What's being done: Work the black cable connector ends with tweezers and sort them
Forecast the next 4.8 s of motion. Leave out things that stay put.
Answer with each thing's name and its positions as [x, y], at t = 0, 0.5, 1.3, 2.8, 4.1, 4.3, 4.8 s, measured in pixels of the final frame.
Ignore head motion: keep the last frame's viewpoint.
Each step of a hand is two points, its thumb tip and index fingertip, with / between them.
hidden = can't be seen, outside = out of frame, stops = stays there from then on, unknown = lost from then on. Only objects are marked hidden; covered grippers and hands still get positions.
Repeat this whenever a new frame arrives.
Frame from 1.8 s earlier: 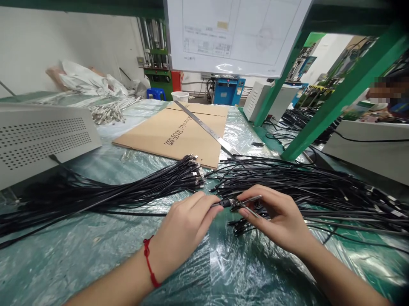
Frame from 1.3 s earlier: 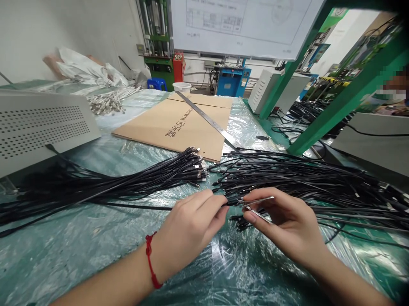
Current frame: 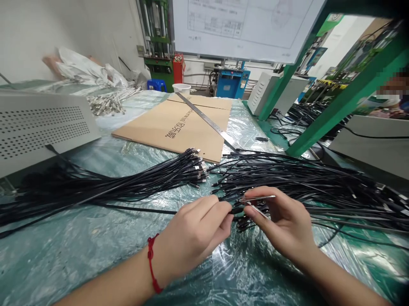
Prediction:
metal tweezers: [256, 205] [255, 202] [262, 212] [248, 227] [259, 232] [255, 231] [249, 227]
right hand: [244, 209]/[244, 199] [242, 205]/[243, 195] [247, 212]/[248, 203] [239, 223]/[238, 214] [246, 227]/[245, 217] [242, 226]/[240, 217] [240, 224]/[234, 218]

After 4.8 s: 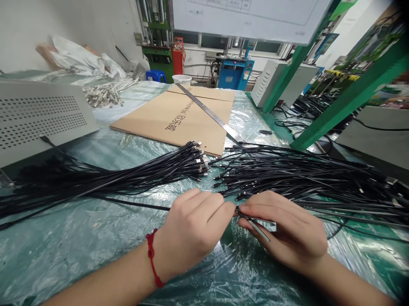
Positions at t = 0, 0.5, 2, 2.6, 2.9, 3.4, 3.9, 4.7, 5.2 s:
metal tweezers: [255, 223] [252, 192] outside [275, 168] [261, 184] [268, 191] [250, 208] [246, 212] [255, 196]
black USB cable: [141, 205] [137, 206] [312, 159] hidden hidden hidden hidden hidden hidden
left hand: [227, 208]/[232, 214] [232, 209]/[235, 205] [189, 177]/[194, 180] [230, 209]/[234, 209] [227, 203]/[230, 204] [231, 207]/[232, 204] [228, 203]/[230, 204] [225, 205]/[229, 209] [229, 205]/[231, 203]
right hand: [244, 219]/[239, 213] [244, 195]/[244, 189] [391, 137]/[396, 138] [266, 173]/[263, 166] [252, 190]/[251, 183] [257, 196]/[257, 184] [241, 213]/[242, 201] [237, 211]/[234, 205] [243, 201]/[243, 189]

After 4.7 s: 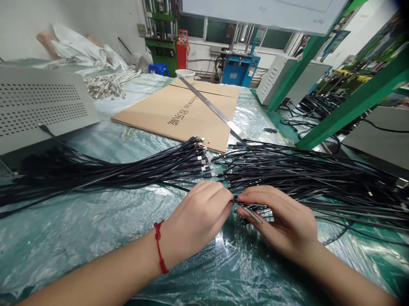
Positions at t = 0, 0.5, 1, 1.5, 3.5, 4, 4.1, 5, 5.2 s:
metal tweezers: [252, 211] [261, 195] [261, 194] [251, 211] outside outside [378, 137] [256, 220] [254, 220]
black USB cable: [158, 184] [160, 182] [159, 182] [158, 182] [289, 147] [323, 156] hidden hidden hidden
black USB cable: hidden hidden hidden hidden [114, 182] [122, 180] [132, 185] [146, 186] [145, 186]
left hand: [229, 202]/[233, 206] [234, 202]/[236, 201] [229, 201]/[237, 198] [227, 200]/[235, 201] [199, 180]/[195, 179] [216, 186]/[218, 188] [229, 200]/[233, 199] [231, 206]/[230, 215] [232, 207]/[227, 216]
right hand: [242, 209]/[239, 202] [248, 198]/[249, 187] [247, 195]/[251, 186] [242, 208]/[244, 199] [395, 142]/[400, 126] outside/[386, 129] [352, 145]/[342, 139] [246, 218]/[249, 205] [245, 218]/[246, 206]

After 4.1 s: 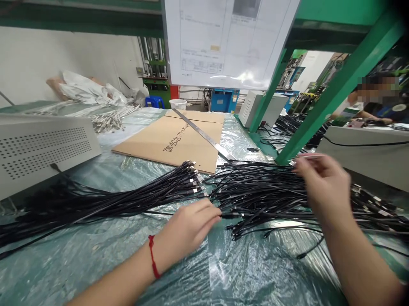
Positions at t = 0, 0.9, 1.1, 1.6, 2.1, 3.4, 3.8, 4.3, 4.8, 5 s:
metal tweezers: [309, 158] [235, 231] [234, 232] [235, 228] [236, 207] [240, 211] [243, 218] [326, 163] [386, 170] [319, 160]
black USB cable: [134, 212] [146, 211] [145, 211] [145, 211] [146, 212] [146, 211] [145, 211] [243, 168] [293, 174] hidden
left hand: [216, 217]/[219, 216] [217, 222]/[217, 230] [218, 223]/[215, 232] [220, 224]/[214, 234] [221, 223]/[224, 220] [222, 222]/[225, 215] [218, 220]/[223, 215] [187, 187]/[188, 187] [183, 187]/[187, 187] [184, 189]/[186, 191]
right hand: [296, 165]/[291, 160] [229, 231]/[229, 219] [228, 231]/[226, 220] [229, 227]/[227, 222] [230, 211]/[230, 205] [232, 215]/[232, 207] [234, 218]/[234, 211] [320, 151]/[316, 156] [357, 151]/[370, 167] [302, 157]/[309, 158]

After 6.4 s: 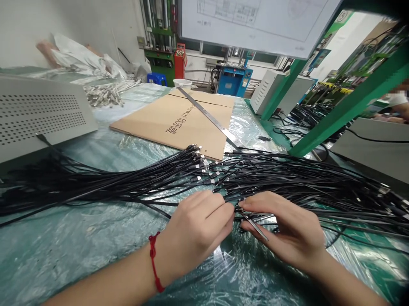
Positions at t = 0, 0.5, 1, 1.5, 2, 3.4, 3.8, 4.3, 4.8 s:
metal tweezers: [254, 221] [253, 219] [252, 201] [257, 224] [251, 222] hidden outside [262, 203] [249, 232]
black USB cable: [144, 203] [144, 204] [142, 205] [144, 205] [144, 205] hidden [312, 167] hidden hidden
black USB cable: hidden hidden hidden hidden hidden [99, 204] [114, 200] [136, 201] [148, 200]
left hand: [231, 215]/[233, 217] [231, 216]/[230, 220] [229, 212]/[237, 208] [228, 211]/[235, 210] [225, 212]/[231, 214] [202, 221]/[199, 210] [217, 197]/[223, 200] [233, 213]/[234, 213] [231, 215]/[227, 224]
right hand: [245, 222]/[242, 211] [245, 218]/[240, 211] [243, 205]/[245, 196] [245, 221]/[245, 212] [241, 219]/[238, 213] unknown

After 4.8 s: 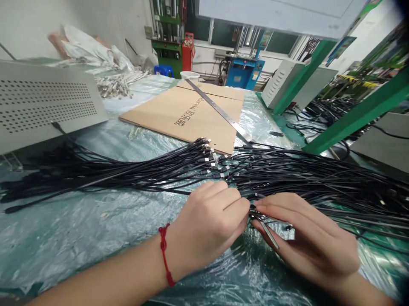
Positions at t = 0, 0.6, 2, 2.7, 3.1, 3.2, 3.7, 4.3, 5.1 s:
metal tweezers: [268, 228] [263, 225] [267, 225] [272, 194] [271, 194] [272, 192] [366, 146] outside [307, 222]
black USB cable: [160, 190] [160, 190] [160, 191] [161, 191] [155, 189] [154, 189] [242, 155] [326, 167] hidden
left hand: [247, 209]/[241, 218] [240, 213]/[236, 222] [244, 210]/[242, 218] [246, 209]/[253, 207] [249, 208]/[253, 203] [248, 207]/[251, 202] [205, 170]/[207, 165] [203, 171]/[211, 175] [251, 213]/[255, 213]
right hand: [261, 220]/[257, 210] [259, 222]/[251, 211] [260, 219]/[258, 210] [261, 199]/[260, 191] [260, 197]/[258, 190] [260, 196]/[259, 189] [354, 147]/[345, 146] outside [284, 223]/[294, 202]

